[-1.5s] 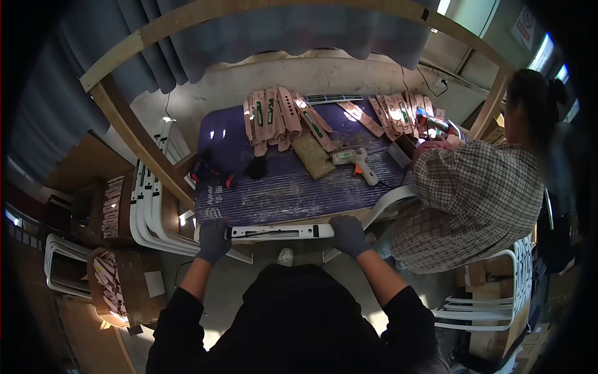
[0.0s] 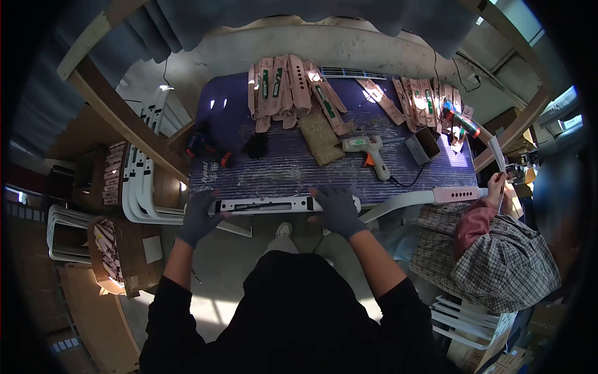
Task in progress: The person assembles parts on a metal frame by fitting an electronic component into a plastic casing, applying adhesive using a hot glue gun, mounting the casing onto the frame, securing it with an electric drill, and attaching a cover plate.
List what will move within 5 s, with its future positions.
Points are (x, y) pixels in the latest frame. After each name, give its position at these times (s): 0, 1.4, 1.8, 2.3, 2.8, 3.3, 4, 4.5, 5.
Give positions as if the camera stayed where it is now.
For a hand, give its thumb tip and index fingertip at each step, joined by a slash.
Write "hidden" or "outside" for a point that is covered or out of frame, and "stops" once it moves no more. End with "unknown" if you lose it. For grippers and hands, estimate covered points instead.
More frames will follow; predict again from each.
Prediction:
white metal frame: (276, 204) (231, 187) (231, 187) (231, 187) (231, 187) (231, 187) (231, 187) (231, 187) (241, 198)
pink plastic casing with short wire: (380, 100) (382, 99) (424, 158) (366, 237) (301, 202) (278, 185) (260, 172) (245, 144) (230, 143)
left hand: (226, 212)/(218, 192) (379, 109)/(386, 106) (400, 179)/(420, 155) (329, 249)/(334, 234) (282, 212)/(284, 202) (262, 180)/(264, 176) (233, 169)/(246, 164) (237, 169)/(250, 161) (232, 163)/(237, 154)
right hand: (312, 217)/(314, 191) (328, 276)/(333, 274) (389, 215)/(398, 199) (377, 228)/(351, 216) (331, 213)/(325, 208) (314, 198)/(318, 192) (293, 190)/(294, 183) (276, 181)/(278, 174) (244, 214)/(247, 208)

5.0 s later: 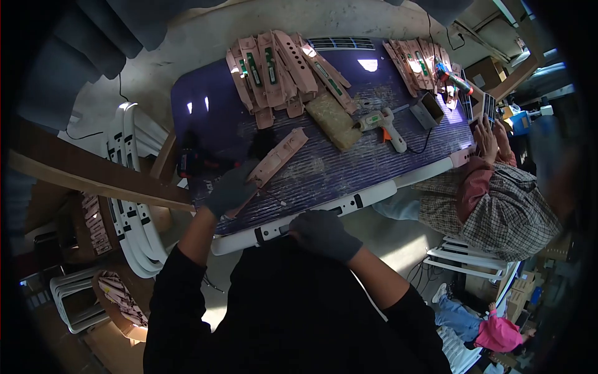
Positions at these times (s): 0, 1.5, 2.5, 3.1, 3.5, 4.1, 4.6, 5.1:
white metal frame: (292, 223) (302, 216) (302, 217) stops
pink plastic casing with short wire: (266, 168) (281, 183) (295, 208) (305, 215) (304, 216) (303, 217) (295, 225) hidden
left hand: (259, 183)/(257, 168) (273, 195)/(275, 179) (308, 209)/(309, 207) (311, 218)/(312, 209) (312, 218)/(312, 209) (310, 216)/(306, 208) (308, 214)/(309, 208) (269, 245)/(267, 223)
right hand: (296, 237)/(297, 230) (376, 181)/(373, 189) (374, 182)/(371, 187) (347, 225)/(345, 212) (330, 233)/(328, 215) (335, 230)/(336, 214) (310, 223)/(309, 211) (302, 218)/(304, 217)

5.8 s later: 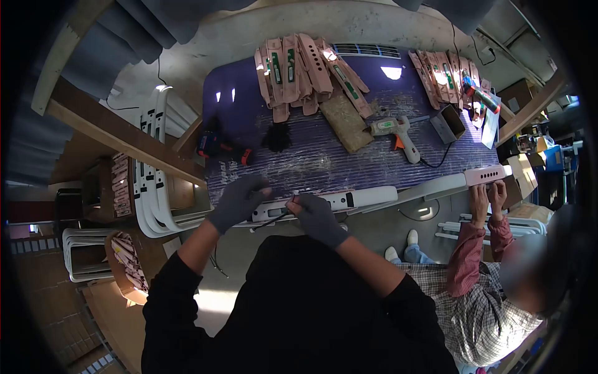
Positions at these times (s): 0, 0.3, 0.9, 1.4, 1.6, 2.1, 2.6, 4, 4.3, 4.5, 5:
pink cover with button holes and circuit board: (291, 67) (291, 67) (291, 67) (291, 67) (291, 65) (308, 168) (300, 163) (307, 166) (299, 159) (297, 161) (289, 179)
left hand: (269, 193)/(267, 186) (284, 195)/(285, 187) (280, 152)/(283, 141) (292, 70)/(298, 65) (285, 66)/(290, 62) (306, 167)/(307, 158) (277, 175)/(277, 163) (280, 182)/(277, 170) (274, 175)/(273, 165) (272, 176)/(271, 166) (275, 180)/(281, 170)
right hand: (289, 205)/(292, 205) (285, 201)/(285, 197) (286, 190)/(284, 191) (290, 194)/(289, 196) (288, 194)/(287, 197) (285, 196)/(285, 197) (285, 189)/(286, 192) (284, 198)/(281, 189) (288, 209)/(288, 204) (282, 218)/(284, 216) (297, 166)/(299, 161)

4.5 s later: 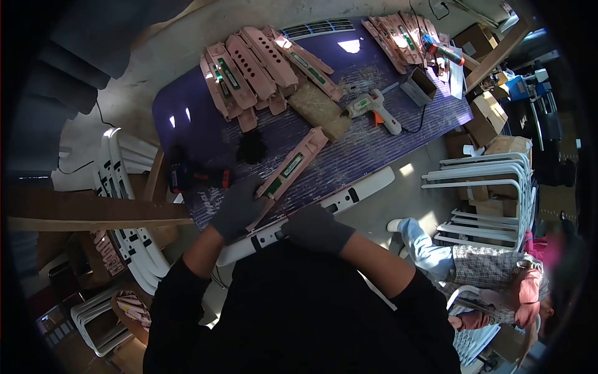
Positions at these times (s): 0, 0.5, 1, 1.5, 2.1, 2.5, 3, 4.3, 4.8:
pink cover with button holes and circuit board: (287, 172) (283, 192) (272, 209) (281, 205) (291, 164) (295, 165) stops
left hand: (268, 198)/(262, 186) (271, 199)/(271, 185) (268, 183)/(267, 181) (287, 192)/(280, 184) (274, 190)/(269, 180) (277, 194)/(271, 186) (281, 195)/(275, 183) stops
right hand: (293, 237)/(294, 234) (304, 188)/(302, 181) (285, 197)/(281, 186) (306, 182)/(301, 179) (301, 191)/(303, 187) (300, 193)/(305, 195) (304, 186)/(300, 187) (306, 191)/(309, 189) (306, 194)/(308, 186)

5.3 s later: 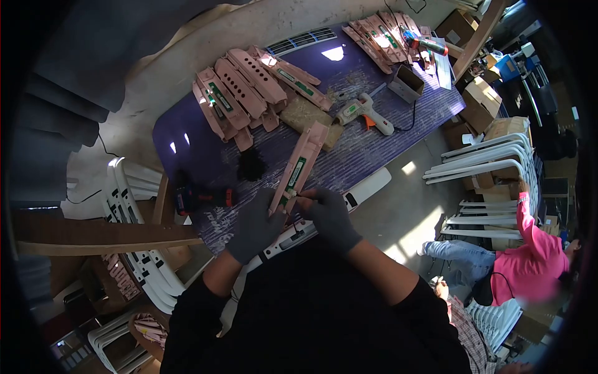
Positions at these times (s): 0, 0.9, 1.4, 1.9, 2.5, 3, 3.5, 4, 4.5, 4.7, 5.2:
pink cover with button holes and circuit board: (294, 178) (294, 174) (283, 177) (278, 184) (271, 187) (268, 193) (269, 192) (270, 193) (270, 193) (272, 193) (269, 197)
hot glue gun: (363, 109) (363, 109) (363, 109) (371, 106) (319, 112) (308, 144) (305, 147) (301, 146) (304, 146) (304, 147) (291, 165)
left hand: (280, 208)/(278, 194) (288, 185)/(289, 173) (279, 177)/(285, 184) (271, 182)/(276, 184) (263, 182)/(272, 186) (262, 181)/(273, 186) (264, 185)/(274, 189) (266, 189)/(276, 189) (269, 190)/(279, 187) (271, 192)/(279, 187) (271, 189)/(280, 177)
right hand: (301, 198)/(300, 195) (304, 198)/(298, 197) (367, 128)/(384, 112) (377, 103)/(388, 86) (349, 133)/(325, 135) (333, 173)/(334, 132) (337, 171)/(332, 131) (335, 168)/(330, 130) (341, 168)/(336, 130) (341, 169)/(336, 131) (331, 182)/(323, 143)

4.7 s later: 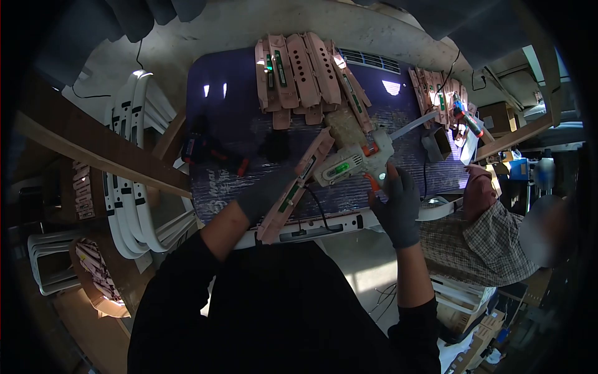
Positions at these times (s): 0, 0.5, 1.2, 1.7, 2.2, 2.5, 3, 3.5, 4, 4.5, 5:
white metal frame: (305, 229) (305, 229) (305, 229) (305, 229) (305, 229) (305, 229) (305, 229) (304, 229) (307, 230) (316, 236) (342, 259)
pink cover with button holes and circuit board: (296, 184) (295, 187) (291, 188) (289, 188) (289, 186) (286, 185) (282, 194) (283, 195) (303, 192) (320, 213) (373, 250)
hot glue gun: (360, 161) (348, 171) (338, 171) (336, 170) (391, 158) (383, 137) (381, 142) stops
left hand: (299, 183)/(305, 182) (304, 181)/(312, 173) (302, 173)/(312, 178) (297, 164)/(309, 176) (290, 167)/(300, 172) (284, 165)/(292, 175) (279, 180)/(286, 184) (276, 203)/(286, 189) (298, 206)/(299, 176) (291, 245)/(297, 207) (357, 276)/(358, 237)
right hand: (375, 193)/(391, 161) (365, 202)/(382, 166) (366, 201)/(370, 163) (365, 198)/(369, 165) (385, 188)/(408, 164) (378, 159)/(394, 147) (345, 254)/(333, 243) (317, 245)/(307, 222) (317, 240)/(304, 224) (320, 255)/(316, 234) (350, 283)/(345, 246)

